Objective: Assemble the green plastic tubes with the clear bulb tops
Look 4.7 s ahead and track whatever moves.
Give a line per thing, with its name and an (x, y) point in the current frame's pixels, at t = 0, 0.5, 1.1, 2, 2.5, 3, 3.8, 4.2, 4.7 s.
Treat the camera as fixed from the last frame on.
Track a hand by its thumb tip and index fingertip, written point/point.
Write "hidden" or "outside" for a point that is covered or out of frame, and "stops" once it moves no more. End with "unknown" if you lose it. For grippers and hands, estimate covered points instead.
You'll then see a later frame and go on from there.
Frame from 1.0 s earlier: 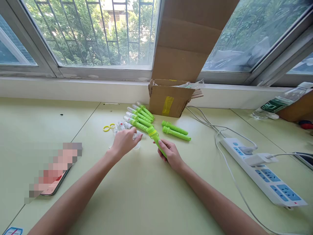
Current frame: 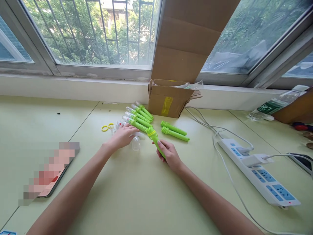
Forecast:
green plastic tube: (156, 140) (155, 141) (154, 143) (156, 142) (156, 142) (153, 148) (154, 144) (153, 142) (152, 145)
white light module: (140, 135) (130, 119) (142, 128) (146, 127) (147, 127) (139, 137) (136, 134) stops
clear bulb top: (136, 143) (136, 143) (136, 143) (136, 143) (128, 122) (134, 134) (132, 132) stops
left hand: (133, 136)/(140, 133) (133, 125)/(132, 116) (147, 128)/(142, 123) (145, 134)/(145, 121) (127, 119)/(128, 115) (142, 133)/(139, 133) (140, 133)/(140, 132) stops
right hand: (159, 142)/(154, 146) (158, 142)/(152, 145) (156, 148)/(153, 150) (158, 147)/(156, 152) (159, 146)/(156, 149) (152, 154)/(152, 145) (157, 148)/(159, 140) (159, 145)/(160, 137) (160, 143)/(156, 139)

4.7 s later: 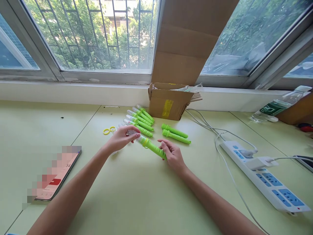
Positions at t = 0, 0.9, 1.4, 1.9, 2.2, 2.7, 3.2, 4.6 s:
clear bulb top: (134, 135) (136, 150) (137, 150) (138, 150) (143, 147) (143, 151) (146, 148) hidden
left hand: (141, 134)/(140, 134) (135, 154)/(133, 154) (135, 142)/(138, 145) (139, 153)/(135, 152) (136, 145)/(138, 146) (139, 149)/(139, 149) (137, 145)/(140, 147) (136, 139)/(136, 142)
right hand: (160, 146)/(157, 142) (153, 156)/(152, 149) (153, 156)/(152, 160) (161, 147)/(158, 147) (161, 152)/(162, 155) (162, 150)/(163, 153) (162, 153)/(162, 157) (152, 155)/(149, 148)

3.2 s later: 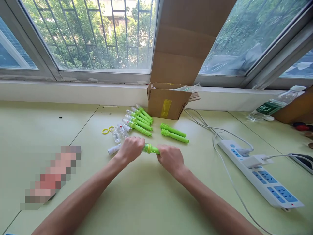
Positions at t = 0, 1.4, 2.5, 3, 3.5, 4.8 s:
green plastic tube: (156, 150) (148, 148) (147, 144) (145, 144) (142, 141) (142, 138)
white light module: hidden hidden (134, 134) (133, 132) (132, 132) (128, 129)
clear bulb top: (144, 148) hidden (132, 133) (131, 131) (130, 130) (126, 127)
white light module: (114, 149) (114, 149) hidden hidden hidden (112, 156)
white light module: (123, 133) hidden hidden hidden (130, 146) (138, 147)
clear bulb top: (116, 136) hidden (106, 138) (102, 142) (102, 142) (97, 157)
clear bulb top: (126, 128) (126, 128) hidden (122, 126) hidden (116, 136)
left hand: (136, 144)/(138, 147) (135, 138)/(134, 142) (125, 135)/(128, 130) (125, 130)/(126, 129) (127, 131)/(127, 130) (136, 151)/(135, 150)
right hand: (161, 152)/(160, 156) (150, 154)/(148, 147) (155, 153)/(149, 141) (150, 152)/(149, 144) (148, 148)/(147, 141) (162, 142)/(159, 134)

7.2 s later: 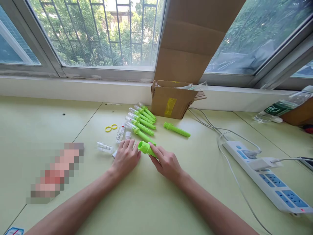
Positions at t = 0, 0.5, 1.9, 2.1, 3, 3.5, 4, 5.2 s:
yellow ring: (108, 129) (108, 129) hidden (109, 128) (135, 139) (136, 144) (139, 146) (147, 153)
left hand: (138, 151)/(139, 146) (138, 148)/(139, 142) (119, 132)/(121, 128) (111, 130)/(113, 129) (138, 141)/(133, 131) (141, 144)/(135, 145) (142, 148)/(144, 144) (149, 158)/(147, 154)
right hand: (152, 157)/(149, 144) (151, 156)/(150, 148) (152, 155)/(151, 147) (153, 155)/(151, 147) (152, 155)/(151, 147) (152, 157)/(151, 150) (154, 157)/(151, 150) (150, 160)/(148, 149)

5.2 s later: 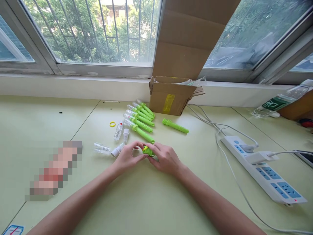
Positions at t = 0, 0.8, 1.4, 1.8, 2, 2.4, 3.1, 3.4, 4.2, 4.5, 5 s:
green plastic tube: (152, 153) (151, 150) (152, 149) (154, 149) (155, 149) (155, 148) (152, 147) (152, 147) (149, 144) (148, 143) (150, 146)
yellow ring: (145, 149) (145, 148) (146, 145) (147, 145) (148, 145) (150, 144) (148, 145) (147, 144) (141, 136) stops
left hand: (147, 154)/(145, 151) (145, 151)/(143, 152) (145, 152)/(144, 151) (146, 151)/(144, 150) (146, 152)/(144, 149) (147, 155)/(148, 153) (146, 156)/(148, 155) (146, 150)/(146, 152) (139, 143)/(139, 142) (140, 141)/(139, 143) (141, 144)/(142, 143)
right hand: (149, 157)/(146, 146) (147, 154)/(146, 143) (148, 152)/(147, 141) (150, 153)/(150, 142) (150, 153)/(150, 142) (151, 151)/(151, 139) (149, 150)/(148, 139) (148, 151)/(148, 136) (149, 151)/(147, 144) (150, 151)/(146, 148) (152, 154)/(147, 148)

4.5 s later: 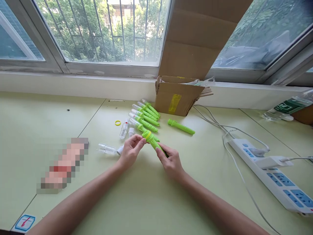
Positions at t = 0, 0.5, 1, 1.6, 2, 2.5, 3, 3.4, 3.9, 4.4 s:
left hand: (146, 140)/(145, 143) (148, 143)/(148, 143) (146, 142)/(149, 140) (144, 140)/(147, 143) (144, 145)/(143, 144) (143, 144)/(144, 144) (141, 144)/(142, 146) (140, 145)/(141, 148) (142, 145)/(143, 144) (142, 144)/(142, 144)
right hand: (157, 151)/(152, 148) (158, 154)/(153, 147) (159, 151)/(154, 149) (157, 151)/(153, 149) (155, 152)/(153, 143) (154, 153)/(154, 142) (154, 153)/(153, 142) (154, 154)/(154, 142) stops

